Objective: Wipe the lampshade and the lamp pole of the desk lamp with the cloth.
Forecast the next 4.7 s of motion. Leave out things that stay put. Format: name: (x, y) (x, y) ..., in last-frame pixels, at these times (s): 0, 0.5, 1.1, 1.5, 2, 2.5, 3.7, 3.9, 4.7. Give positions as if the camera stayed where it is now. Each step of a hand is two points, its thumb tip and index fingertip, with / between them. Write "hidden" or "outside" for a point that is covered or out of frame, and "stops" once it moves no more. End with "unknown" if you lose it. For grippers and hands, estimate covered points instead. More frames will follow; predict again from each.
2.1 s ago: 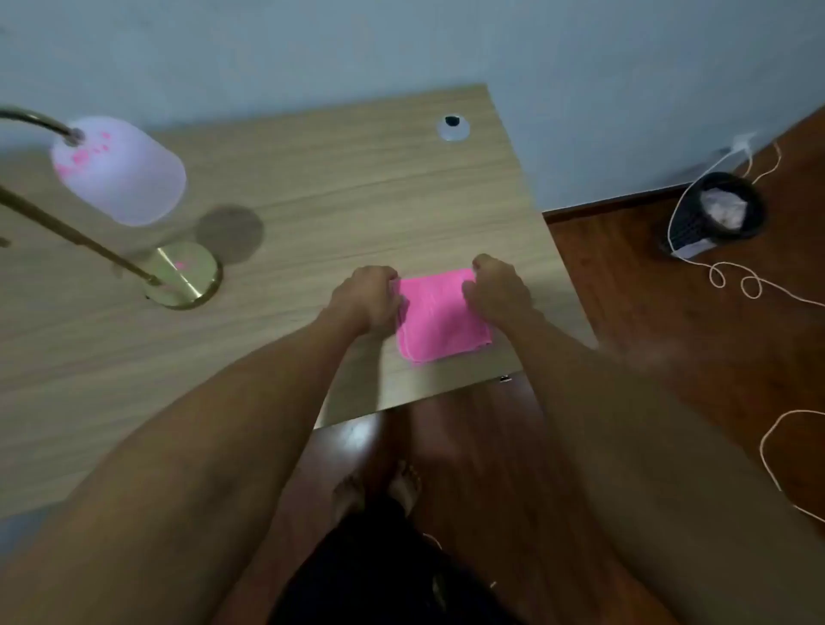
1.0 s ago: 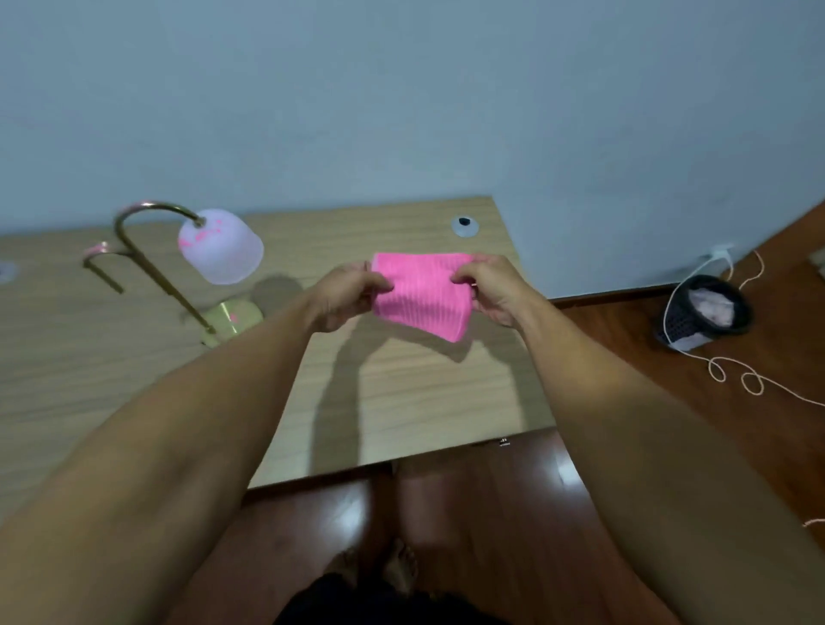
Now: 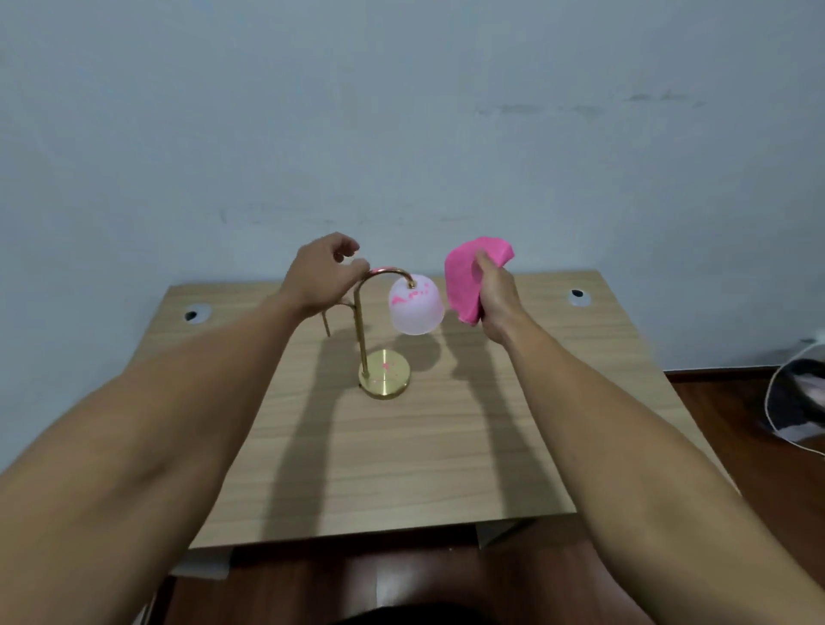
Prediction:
pink cloth: (469, 274) (429, 283) (430, 301) (412, 302) (408, 309) (412, 321) (460, 332) (424, 305) (444, 291)
left hand: (362, 264)/(358, 255) (366, 296)/(349, 307) (364, 297)/(356, 306) stops
right hand: (476, 251)/(465, 269) (416, 287)/(427, 275) (412, 310)/(433, 291) (390, 324)/(413, 293) (379, 338)/(387, 303) (399, 353)/(400, 316) (474, 313)/(464, 319) (419, 292)/(428, 280) (447, 277)/(429, 283)

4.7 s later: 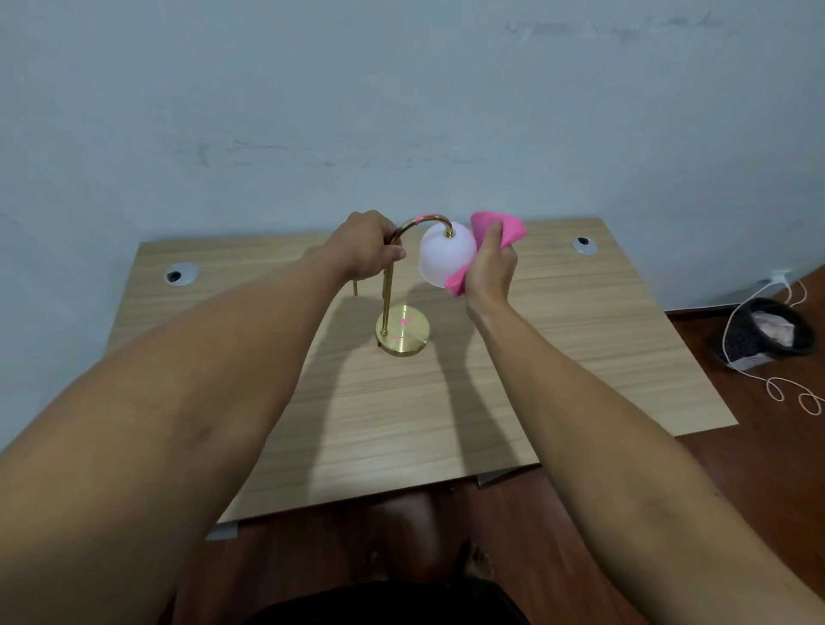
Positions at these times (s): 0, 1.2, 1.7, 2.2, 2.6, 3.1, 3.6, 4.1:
pink cloth: (487, 241) (435, 237) (427, 241) (406, 244) (400, 268) (400, 254) (390, 258) (488, 209)
left hand: (399, 252)/(393, 258) (356, 289)/(356, 296) (353, 287)/(354, 298) stops
right hand: (492, 225)/(469, 232) (395, 239)/(422, 197) (396, 259)/(414, 216) (382, 269)/(408, 227) (402, 260)/(386, 264) (393, 238)/(391, 265) (385, 263)/(374, 280) (472, 214)/(476, 200)

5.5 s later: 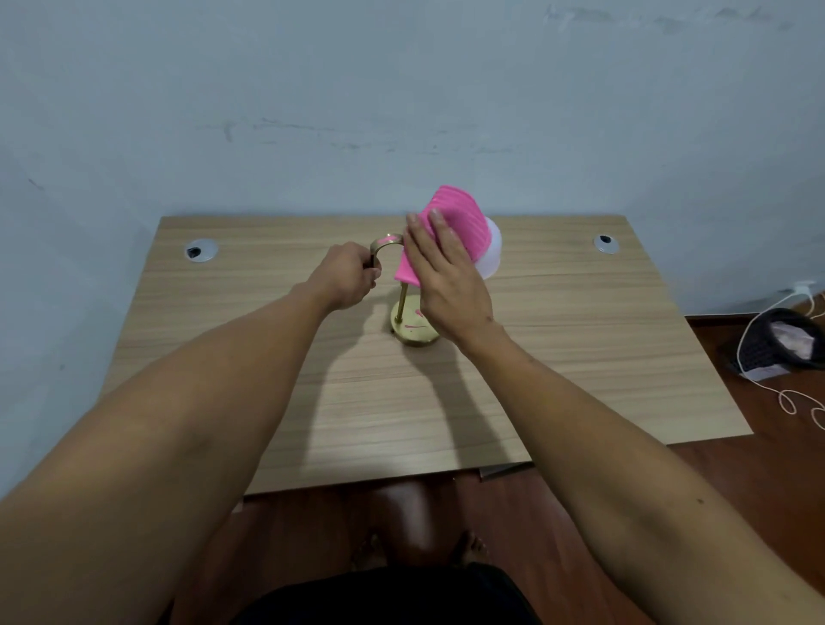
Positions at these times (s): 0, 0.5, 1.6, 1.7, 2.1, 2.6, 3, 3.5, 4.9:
pink cloth: (451, 229) (438, 308) (410, 247) (410, 247) (415, 247) (414, 255) (409, 253) (406, 253) (406, 330)
left hand: (371, 270)/(373, 279) (370, 270)/(372, 279) (368, 284)/(366, 295) (371, 288)/(372, 295) (375, 283)/(376, 298) (367, 286)/(372, 299) (372, 289)/(369, 301) (381, 283)/(380, 294) (383, 284)/(384, 292)
right hand: (429, 273)/(414, 226) (459, 300)/(445, 286) (391, 291)/(385, 240) (393, 291)/(378, 252) (404, 284)/(384, 263) (406, 296)/(383, 264) (408, 286)/(384, 257) (416, 283)/(397, 252) (429, 321)/(407, 296)

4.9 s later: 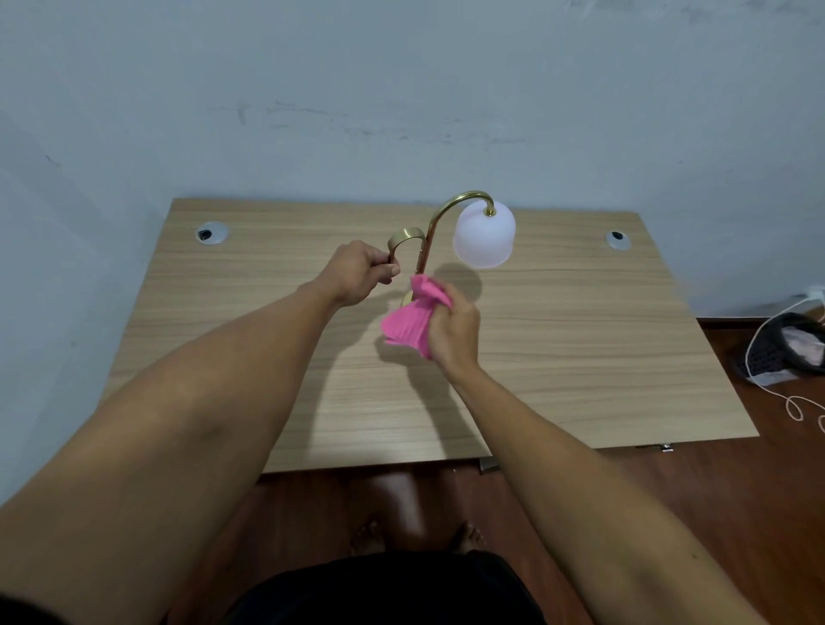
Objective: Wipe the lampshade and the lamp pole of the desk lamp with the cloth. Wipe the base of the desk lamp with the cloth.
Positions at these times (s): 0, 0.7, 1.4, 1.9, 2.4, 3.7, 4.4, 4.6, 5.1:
pink cloth: (414, 317) (398, 257) (485, 324) (456, 273) (447, 284) (445, 294) (450, 288) (445, 300) (463, 304)
left hand: (393, 271)/(394, 279) (382, 268)/(389, 278) (399, 314)/(382, 288) (428, 342)/(403, 309) (447, 330)/(407, 290) stops
right hand: (438, 309)/(417, 283) (402, 269)/(385, 247) (497, 315)/(479, 309) (453, 280)/(444, 277) (449, 306)/(430, 287) (452, 317)/(427, 306) (460, 307)/(433, 295) (461, 323)/(434, 315) (457, 328)/(443, 303)

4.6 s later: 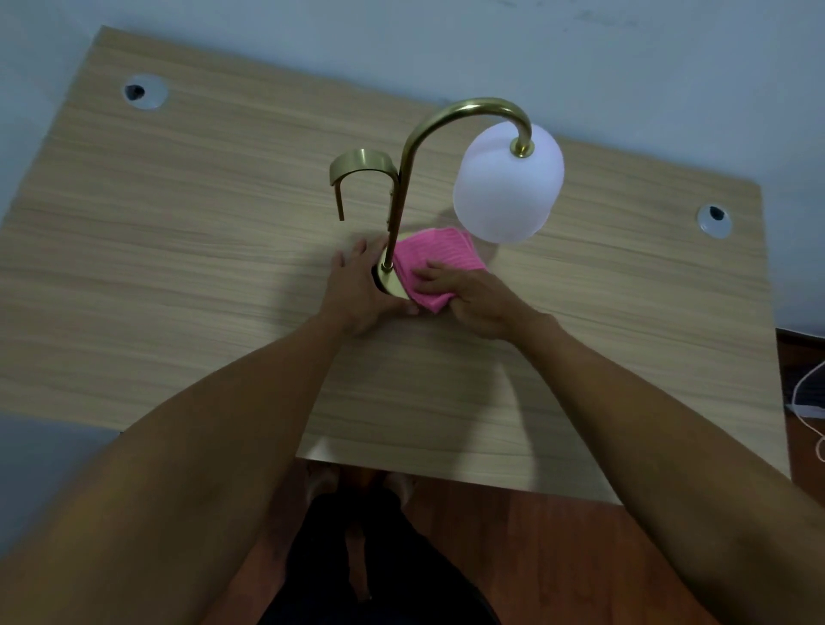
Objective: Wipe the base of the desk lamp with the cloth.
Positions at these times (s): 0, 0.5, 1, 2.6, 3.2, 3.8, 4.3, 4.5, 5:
pink cloth: (436, 263) (460, 272) (455, 246) (404, 307) (441, 263) (431, 288) (438, 298) (416, 284) (499, 274)
left hand: (420, 307)/(386, 237) (420, 308)/(383, 239) (402, 274)/(388, 244) (396, 249)/(404, 234) (410, 240)/(389, 261) (411, 238)/(399, 252) (406, 232)/(395, 247) stops
right hand: (450, 300)/(416, 281) (444, 305)/(435, 265) (460, 256)/(444, 251) (361, 322)/(390, 293) (416, 290)/(418, 263) (421, 338)/(412, 313) (423, 350)/(408, 314) (393, 339)/(388, 308) (509, 273)/(490, 244)

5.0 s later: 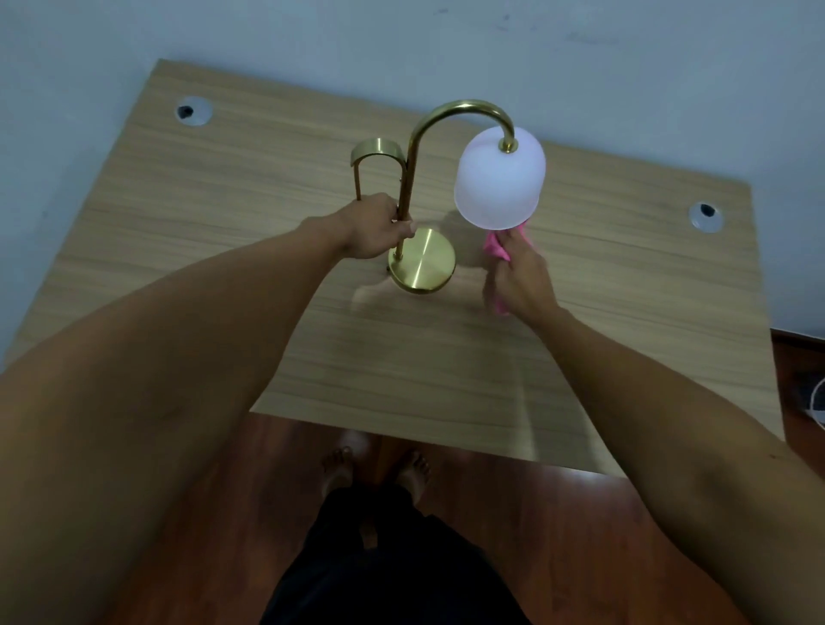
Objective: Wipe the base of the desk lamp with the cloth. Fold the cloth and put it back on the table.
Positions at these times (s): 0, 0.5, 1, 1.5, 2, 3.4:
pink cloth: (500, 259) (431, 306) (423, 279) (512, 262) (428, 308) (519, 355)
left hand: (415, 224)/(408, 235) (416, 224)/(405, 238) (416, 224)/(407, 240) (418, 226)/(410, 238) (416, 228)/(404, 241) (496, 322)/(499, 325)
right hand: (508, 257)/(492, 233) (394, 312)/(396, 307) (404, 329)/(399, 297) (488, 282)/(493, 255) (412, 326)/(407, 305) (567, 349)/(553, 352)

